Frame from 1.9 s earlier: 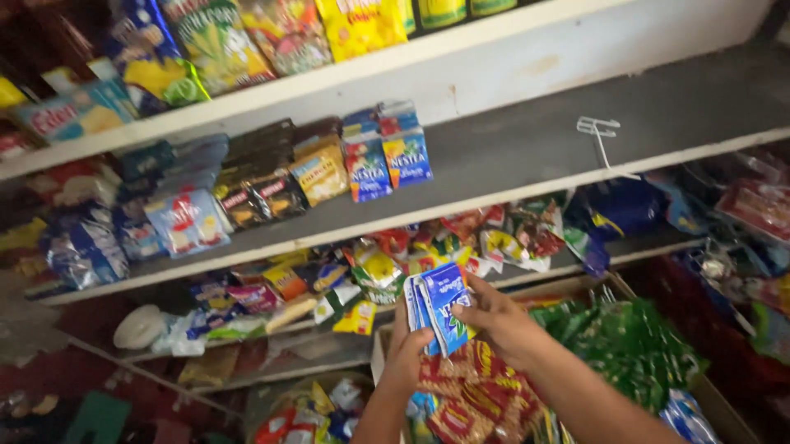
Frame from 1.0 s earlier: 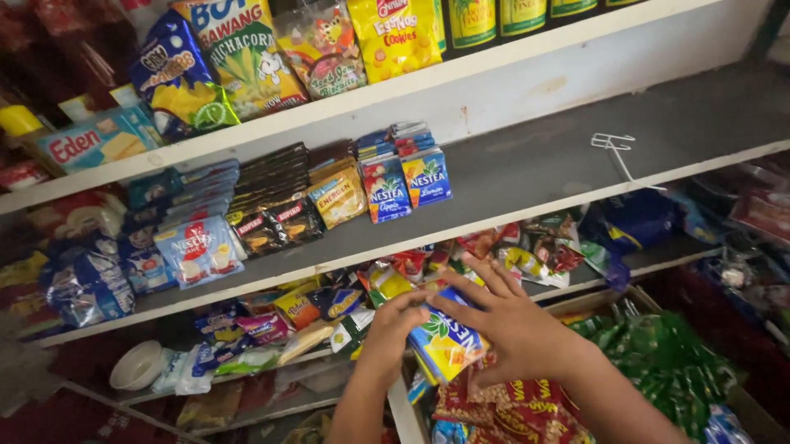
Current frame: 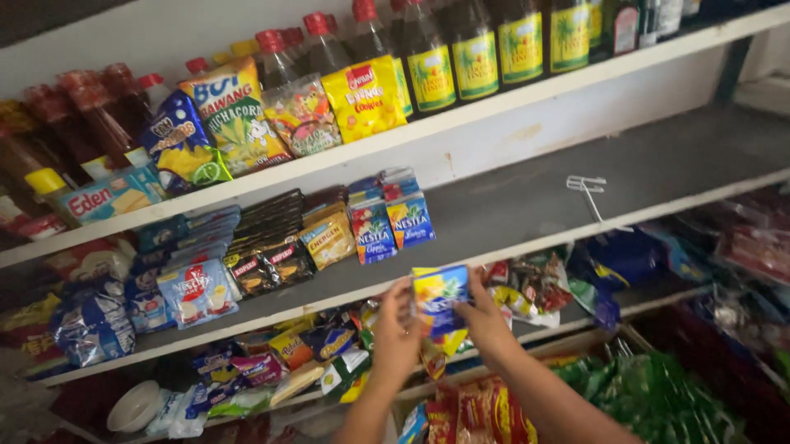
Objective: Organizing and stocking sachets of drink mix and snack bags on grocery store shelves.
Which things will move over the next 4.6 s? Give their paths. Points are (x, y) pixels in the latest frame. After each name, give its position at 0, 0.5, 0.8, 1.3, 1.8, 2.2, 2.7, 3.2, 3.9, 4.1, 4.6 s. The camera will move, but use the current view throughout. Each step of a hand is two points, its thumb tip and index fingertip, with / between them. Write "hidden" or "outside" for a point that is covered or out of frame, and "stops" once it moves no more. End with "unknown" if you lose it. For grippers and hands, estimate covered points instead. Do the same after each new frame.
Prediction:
stack of Nestea Lemon sachets: (442, 300) (380, 260) (376, 246) (377, 246) (377, 243) (357, 256) stops
second stack of Nestea Lemon sachets: outside outside outside outside outside outside outside outside outside outside (556, 419)
left hand: (423, 316)/(408, 281) (373, 272)/(348, 238) (367, 259)/(343, 223) (372, 261)/(359, 224) (382, 259)/(379, 246) (510, 338)/(505, 318) outside outside outside outside outside/(519, 428)
right hand: (455, 303)/(468, 267) (398, 261)/(404, 228) (390, 250)/(394, 218) (384, 254)/(388, 225) (400, 256)/(400, 239) (516, 340)/(514, 329) outside outside outside outside (561, 438)/(551, 422)

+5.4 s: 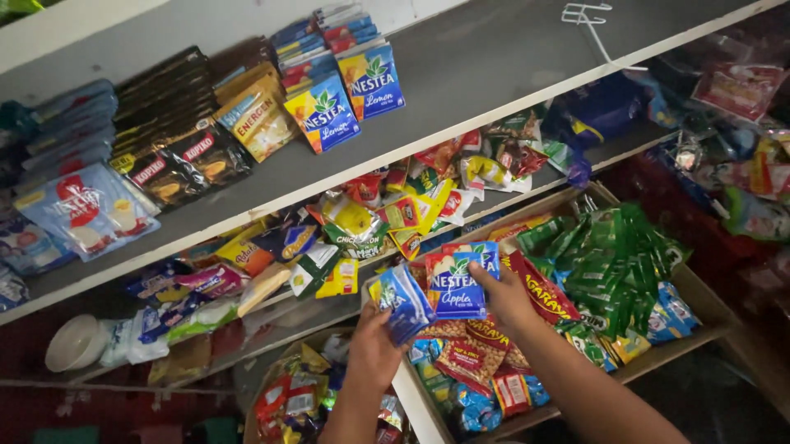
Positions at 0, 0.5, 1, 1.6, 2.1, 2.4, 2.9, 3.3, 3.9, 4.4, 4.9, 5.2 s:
second stack of Nestea Lemon sachets: (399, 302) (447, 312) (428, 209) (382, 101) (370, 96) (372, 95) (372, 116) (372, 116) (372, 116) (372, 116) (372, 116) hidden
Nestea Apple sachet: (456, 286) (484, 304) hidden hidden hidden hidden (484, 313) (478, 319) (476, 324) (448, 259) (386, 111) (369, 97)
Nestea Apple sachet: (484, 259) (496, 279) hidden hidden hidden (505, 263) stops
left hand: (390, 310)/(389, 291) (439, 314)/(435, 294) (412, 229)/(392, 196) (374, 125)/(338, 86) (368, 130)/(366, 114) (367, 130)/(370, 115) (395, 172)/(393, 165) (466, 319)/(451, 300) (462, 335)/(445, 329) (435, 280)/(416, 271) (375, 135)/(364, 121) (371, 128)/(357, 109)
right hand: (473, 267)/(467, 267) (482, 284)/(508, 256) (444, 225)/(457, 169) (403, 115)/(404, 57) (390, 122)/(378, 106) (393, 131)/(379, 110) (416, 173)/(409, 160) (496, 291)/(488, 278) (499, 338)/(494, 304) (469, 269)/(468, 238) (411, 132)/(407, 121) (393, 124)/(391, 106)

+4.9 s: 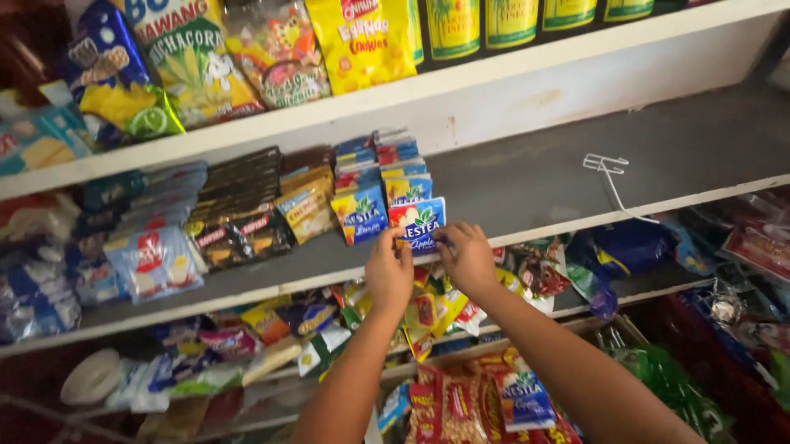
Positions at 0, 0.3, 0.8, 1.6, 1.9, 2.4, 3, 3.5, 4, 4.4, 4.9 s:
Nestea Apple sachet: (418, 226) (407, 211) stops
Nestea Apple sachet: (525, 400) (525, 400) (525, 400) (525, 400) (522, 412) (526, 416) (404, 283) (358, 240) (351, 234) (355, 222) (355, 222)
left hand: (407, 243)/(399, 230) (404, 236)/(395, 218) (403, 236)/(401, 219) (469, 340)/(464, 334) (502, 419)/(486, 410) (516, 438)/(507, 427) (385, 305)/(374, 295) (346, 253)/(342, 246) (344, 251)/(322, 230) (355, 282)/(347, 266) outside/(516, 433)
right hand: (440, 247)/(438, 237) (425, 236)/(426, 221) (423, 232)/(422, 213) (500, 318)/(500, 312) (541, 416)/(543, 406) (544, 435)/(542, 419) (432, 297)/(437, 279) (384, 250)/(379, 237) (380, 256)/(373, 241) (408, 256)/(408, 247) (530, 409)/(526, 399)

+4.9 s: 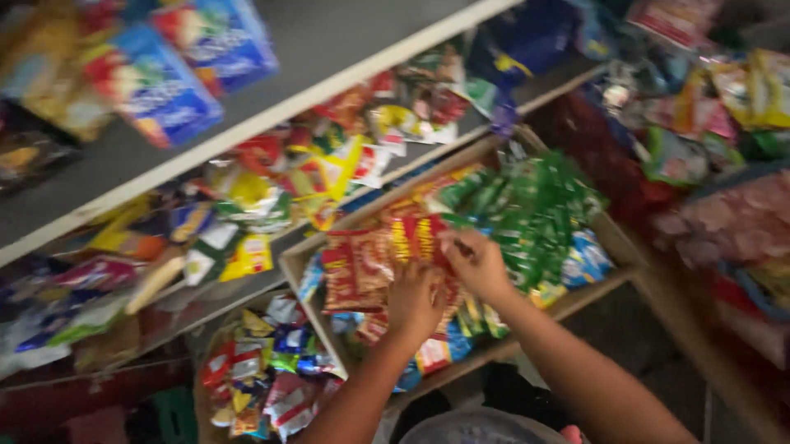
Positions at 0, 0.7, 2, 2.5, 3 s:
strip of green Milo sachets: (484, 314) (495, 283) (470, 366) (305, 396) outside
left hand: (442, 289)/(438, 272) (466, 266)/(472, 255) (440, 361)/(475, 350) (296, 344)/(296, 304) (315, 341)/(311, 316)
right hand: (448, 248)/(444, 238) (535, 273)/(545, 254) (429, 247)/(408, 251) (349, 321)/(327, 296) (354, 240)/(366, 216)

